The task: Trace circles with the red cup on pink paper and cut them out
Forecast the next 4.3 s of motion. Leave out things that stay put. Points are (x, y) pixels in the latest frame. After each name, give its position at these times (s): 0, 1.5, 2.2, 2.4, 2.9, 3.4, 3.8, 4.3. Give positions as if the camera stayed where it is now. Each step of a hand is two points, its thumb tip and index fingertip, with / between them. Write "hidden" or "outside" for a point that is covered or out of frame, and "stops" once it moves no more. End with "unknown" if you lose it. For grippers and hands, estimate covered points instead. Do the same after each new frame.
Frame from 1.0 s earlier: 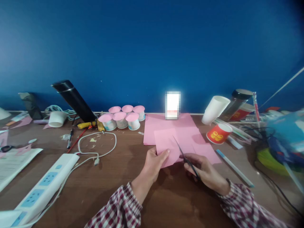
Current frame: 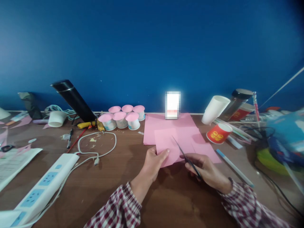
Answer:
black-handled scissors: (186, 158) (194, 157) (200, 162) (201, 161) (202, 160) (201, 160) (200, 160) (198, 162)
small pink paper piece with traced circle: (167, 146) (161, 140) (155, 139) (155, 138) (156, 139) (157, 142) (156, 140) (160, 146)
left hand: (170, 149)/(170, 150) (164, 145)/(163, 141) (161, 146)/(159, 141) (160, 145)/(158, 140) (160, 146)/(158, 141) (162, 149)/(159, 143) (161, 148)/(160, 142) (164, 150)/(163, 144)
right hand: (184, 164)/(180, 158) (193, 163)/(189, 151) (199, 160)/(203, 159) (200, 160)/(203, 159) (200, 159)/(203, 158) (200, 159)/(204, 159) (200, 159)/(203, 159) (196, 161)/(202, 162)

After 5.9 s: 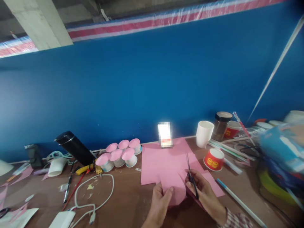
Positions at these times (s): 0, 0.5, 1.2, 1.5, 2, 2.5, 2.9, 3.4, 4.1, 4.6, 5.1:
black-handled scissors: (190, 175) (193, 176) (192, 177) (195, 174) (195, 177) (196, 178) (194, 179) (190, 181) (188, 182) (176, 197) (177, 196)
small pink paper piece with traced circle: (172, 187) (174, 189) (176, 193) (179, 180) (176, 181) (175, 181) (174, 177) (169, 177) (163, 174) (154, 170) (156, 171)
left hand: (173, 186)/(175, 186) (174, 188)/(175, 191) (176, 192)/(177, 191) (165, 199)/(174, 184) (167, 185)/(170, 177) (181, 204)/(179, 183) (173, 187)/(177, 186) (173, 189)/(171, 184) (170, 185)/(167, 182) (161, 178)/(160, 179) (164, 180)/(163, 180)
right hand: (186, 181)/(185, 172) (188, 178)/(188, 169) (186, 182)/(186, 172) (189, 178)/(191, 170) (188, 180)/(191, 172) (188, 181)/(191, 172) (184, 184)/(189, 175) (181, 188)/(186, 175) (181, 189)/(184, 176) (175, 209)/(171, 198) (174, 208)/(172, 196)

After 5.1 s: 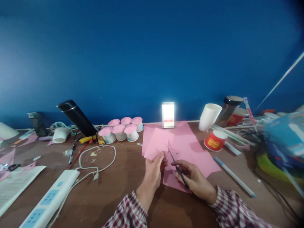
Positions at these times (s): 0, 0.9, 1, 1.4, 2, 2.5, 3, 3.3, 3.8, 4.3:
small pink paper piece with traced circle: (158, 144) (164, 148) stops
left hand: (165, 151)/(163, 153) (170, 155)/(166, 154) stops
right hand: (173, 173)/(172, 165) (176, 168)/(174, 161) stops

